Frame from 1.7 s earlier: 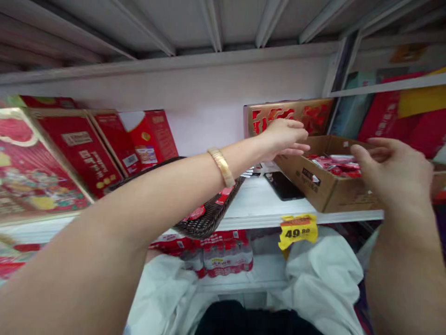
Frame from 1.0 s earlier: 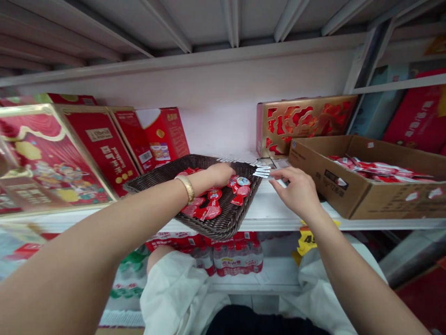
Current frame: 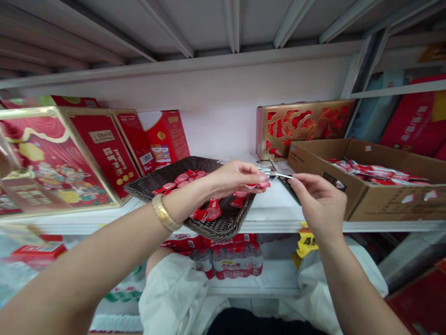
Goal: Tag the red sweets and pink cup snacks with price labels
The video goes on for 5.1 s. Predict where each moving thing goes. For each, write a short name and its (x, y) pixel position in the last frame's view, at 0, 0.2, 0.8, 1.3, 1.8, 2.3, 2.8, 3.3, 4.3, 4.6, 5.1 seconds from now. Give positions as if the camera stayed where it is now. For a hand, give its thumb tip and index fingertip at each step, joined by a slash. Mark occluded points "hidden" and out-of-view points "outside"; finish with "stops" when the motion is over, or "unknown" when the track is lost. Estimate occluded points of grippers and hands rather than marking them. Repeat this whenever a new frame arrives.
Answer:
red wrapped cup snack: (257, 185) (260, 186) (259, 190) (259, 193) (260, 195) (260, 196) (260, 196) (260, 195) hidden hidden hidden
white price label: (282, 175) (282, 182) (263, 191) (267, 193) (264, 196) (264, 195) (263, 195) (262, 195) hidden hidden hidden
left hand: (267, 176)/(262, 181) (265, 199)/(269, 177) (268, 201)/(270, 190) (266, 196)/(273, 188) (266, 199)/(274, 192) (264, 196)/(273, 193) (264, 199)/(274, 192) (264, 197)/(270, 188) (333, 148)/(331, 137) (245, 166)/(249, 165) (224, 204)/(218, 199)
right hand: (291, 181)/(291, 179) (290, 186)/(292, 183) (273, 195)/(273, 192) (275, 198)/(275, 190) (270, 196)/(271, 192) stops

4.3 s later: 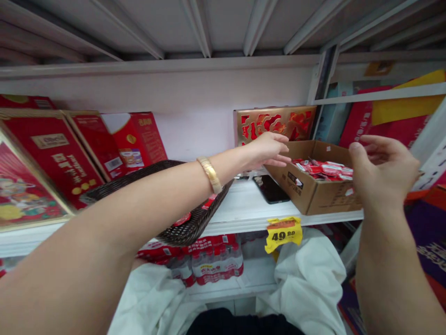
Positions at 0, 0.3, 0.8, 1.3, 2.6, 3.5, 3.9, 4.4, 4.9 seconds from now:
red wrapped cup snack: hidden hidden hidden (198, 192) (222, 192) (223, 194) (223, 194) (226, 193) (254, 193)
white price label: hidden hidden (232, 178) (233, 175) (226, 193) (224, 194) (224, 194) (226, 194) (255, 193)
left hand: (288, 151)/(289, 141) (214, 170)/(219, 169) (195, 209)/(189, 204) (197, 193)/(203, 193) (223, 191)/(232, 185) (221, 199)/(232, 187) (220, 198)/(232, 185) (221, 197)/(230, 186) (242, 195)/(243, 193)

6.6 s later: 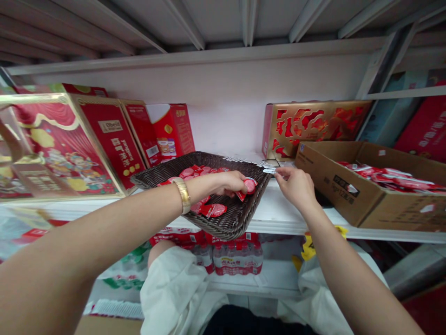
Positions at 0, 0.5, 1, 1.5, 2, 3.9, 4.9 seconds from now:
red wrapped cup snack: (248, 186) (255, 174) (266, 185) (268, 189) (268, 191) (369, 165) hidden
white price label: (270, 171) (273, 166) (267, 183) (271, 187) (269, 191) (375, 161) hidden
left hand: (249, 197)/(252, 192) (250, 184)/(261, 175) (264, 192)/(275, 184) (275, 192)/(278, 188) (273, 194)/(281, 187) (358, 166)/(360, 156) (256, 210)/(260, 206)
right hand: (276, 175)/(276, 173) (283, 169)/(281, 167) (280, 184)/(274, 183) (285, 186)/(279, 180) (276, 190)/(274, 186) (390, 161)/(386, 153) (326, 184)/(319, 183)

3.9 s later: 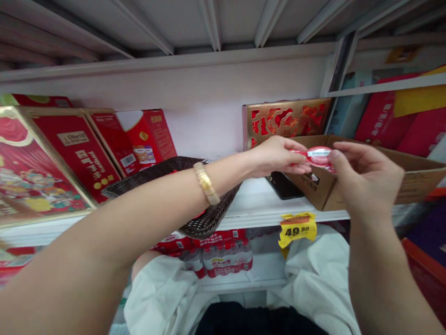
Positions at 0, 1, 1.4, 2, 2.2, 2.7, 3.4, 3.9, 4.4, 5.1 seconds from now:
dark wicker basket: hidden (179, 194) (193, 194) stops
red wrapped cup snack: hidden hidden hidden (190, 210) (200, 200) (237, 186) (241, 188) stops
white price label: hidden hidden (259, 184) (258, 185) (257, 184) (263, 179) (243, 187) stops
left hand: (308, 158)/(312, 150) (229, 208)/(234, 204) (212, 222)/(231, 207) (183, 219)/(193, 212) (196, 209)/(201, 204) (238, 200)/(244, 184) (245, 194)/(248, 185) stops
right hand: (331, 152)/(331, 145) (286, 177)/(282, 177) (269, 187)/(269, 184) (266, 190)/(266, 186) (265, 188)/(266, 186) (268, 183)/(268, 180) (250, 192)/(249, 187) (248, 194)/(250, 182) (249, 191)/(247, 183) (251, 190)/(247, 182)

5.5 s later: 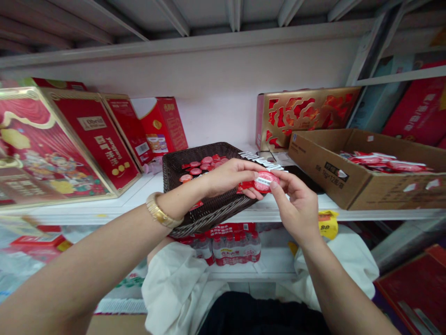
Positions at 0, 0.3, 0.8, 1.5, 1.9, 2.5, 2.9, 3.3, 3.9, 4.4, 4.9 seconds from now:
red wrapped cup snack: (263, 182) (293, 178) (382, 154) hidden hidden hidden hidden hidden hidden hidden hidden
pink cup snack with blue lid: (255, 184) (255, 184) (255, 184) (255, 184) (256, 185) (247, 159) (257, 175) (257, 178) (260, 178) stops
white price label: (263, 181) (294, 178) (384, 151) hidden hidden hidden hidden hidden hidden hidden hidden
white price label: hidden hidden hidden (282, 174) (280, 174) (278, 170) (278, 171) (259, 176) (264, 176) stops
left hand: (267, 179)/(274, 176) (286, 180)/(285, 178) (342, 137)/(339, 124) (245, 194)/(253, 183) (246, 189)/(261, 183) (253, 162)/(252, 164) (262, 173)/(266, 175) (265, 174)/(271, 177) (267, 182)/(272, 179) stops
right hand: (273, 184)/(270, 174) (310, 180)/(307, 167) (396, 144)/(406, 135) (291, 180)/(291, 178) (286, 180)/(288, 177) (290, 174)/(287, 176) (289, 176)/(287, 174) (272, 179)/(266, 179) (270, 179)/(270, 170) stops

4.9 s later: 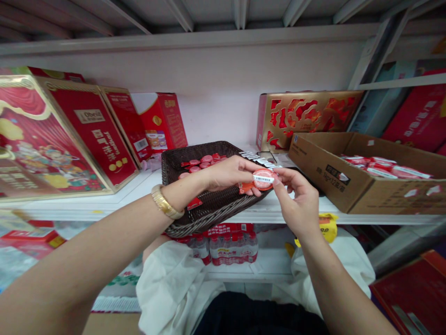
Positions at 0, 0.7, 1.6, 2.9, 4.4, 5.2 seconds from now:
red wrapped cup snack: hidden hidden hidden (237, 178) (262, 178) (261, 178)
white price label: hidden hidden hidden (278, 172) (263, 178) (262, 179)
left hand: (268, 183)/(276, 178) (266, 185)/(276, 180) (320, 138)/(320, 130) (235, 184)/(243, 170) (265, 184)/(275, 177) (257, 185)/(273, 179)
right hand: (274, 181)/(272, 174) (273, 181)/(273, 174) (414, 152)/(416, 144) (289, 173)/(286, 174) (271, 182)/(271, 171) (272, 181)/(270, 173)

